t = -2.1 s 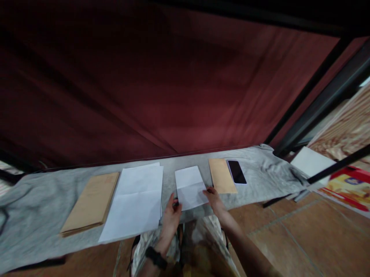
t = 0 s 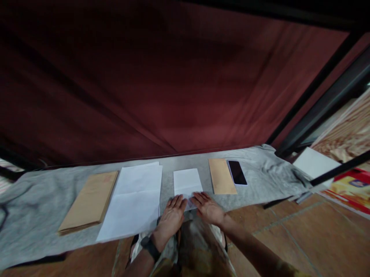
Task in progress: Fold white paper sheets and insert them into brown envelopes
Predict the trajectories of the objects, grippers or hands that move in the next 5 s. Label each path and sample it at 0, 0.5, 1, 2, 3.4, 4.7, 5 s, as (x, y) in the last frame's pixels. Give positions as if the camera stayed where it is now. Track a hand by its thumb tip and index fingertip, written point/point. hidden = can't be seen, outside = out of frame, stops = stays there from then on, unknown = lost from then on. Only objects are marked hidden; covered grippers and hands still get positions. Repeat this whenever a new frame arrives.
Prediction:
folded white paper sheet: (188, 187) (188, 184) (187, 182) stops
left hand: (180, 214)/(188, 202) (178, 199)/(178, 199) (175, 186)/(176, 189) (175, 182)/(175, 185) (175, 181)/(175, 182) (188, 198)/(184, 185) (191, 204)/(189, 190)
right hand: (197, 211)/(190, 201) (202, 193)/(201, 197) (199, 183)/(200, 185) (196, 176)/(201, 175) (185, 186)/(187, 176) (194, 186)/(195, 177) (190, 186)/(189, 178)

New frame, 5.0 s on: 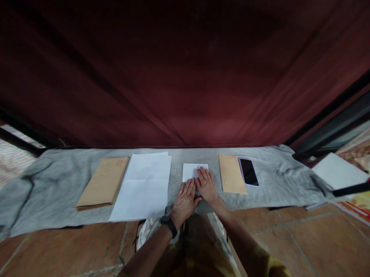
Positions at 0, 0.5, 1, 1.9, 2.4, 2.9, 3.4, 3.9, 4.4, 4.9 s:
left hand: (198, 197)/(197, 183) (187, 182)/(186, 174) (191, 192)/(193, 181) (191, 191)/(193, 182) (185, 176)/(185, 169) (184, 177)/(186, 171) (187, 177)/(187, 176) (187, 180)/(186, 181) (186, 182)/(184, 183) (186, 182)/(185, 175)
right hand: (198, 179)/(197, 171) (196, 182)/(195, 174) (198, 183)/(196, 174) (196, 180)/(195, 172) (196, 180)/(194, 172) (197, 180)/(196, 172) (197, 180)/(197, 172) (205, 181)/(203, 173) (210, 175)/(208, 173) (209, 180)/(210, 182)

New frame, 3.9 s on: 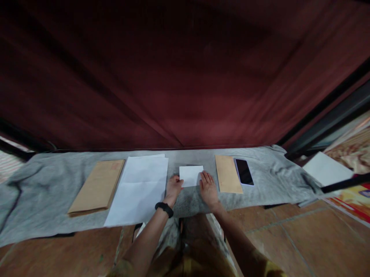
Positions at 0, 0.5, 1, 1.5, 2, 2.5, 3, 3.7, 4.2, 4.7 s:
folded white paper sheet: (191, 176) (194, 179) (194, 180) (194, 179) (193, 191) (192, 184) (191, 182) stops
left hand: (184, 181)/(183, 183) (183, 184)/(181, 184) (183, 183)/(182, 177) (181, 185)/(183, 185) (178, 213)/(190, 206) (182, 191)/(181, 190) (181, 185)/(180, 179) (192, 194)/(191, 184) (194, 197)/(190, 183) (185, 199)/(184, 185)
right hand: (202, 182)/(200, 174) (206, 176)/(205, 174) (206, 181)/(207, 182) (207, 186)/(206, 183) (207, 206)/(200, 203) (205, 188)/(204, 191) (204, 184)/(204, 183) (203, 179)/(204, 178) (202, 178)/(203, 173) (191, 186)/(191, 176)

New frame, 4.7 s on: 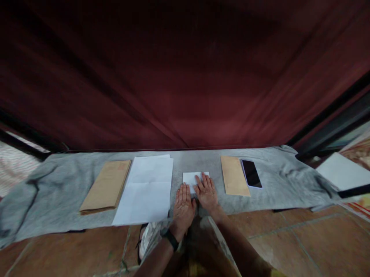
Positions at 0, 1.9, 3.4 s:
brown envelope: (107, 185) (99, 186) (169, 191)
left hand: (191, 200)/(189, 186) (115, 197)/(109, 195) (187, 216)/(185, 217)
right hand: (196, 187)/(196, 177) (196, 188)/(197, 178) (191, 194)/(188, 195)

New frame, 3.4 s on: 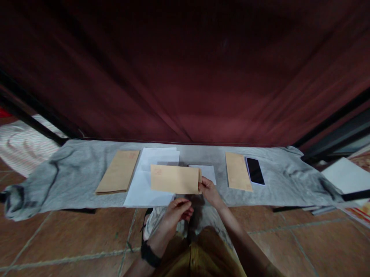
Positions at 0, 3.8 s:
brown envelope: (176, 179) (176, 191)
left hand: (192, 202)/(190, 203) (177, 199)/(190, 181)
right hand: (197, 184)/(193, 184) (205, 193)/(201, 190)

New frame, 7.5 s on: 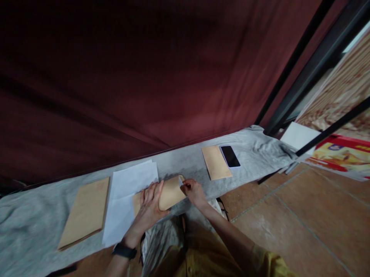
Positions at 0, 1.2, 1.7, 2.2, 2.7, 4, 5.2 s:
brown envelope: (160, 196) hidden (176, 170) (179, 172) stops
left hand: (166, 209)/(162, 182) (175, 196)/(167, 187) (186, 192)/(182, 189) (183, 193)/(178, 189) (179, 190)/(175, 189) (179, 197)/(181, 193) (187, 203)/(186, 193)

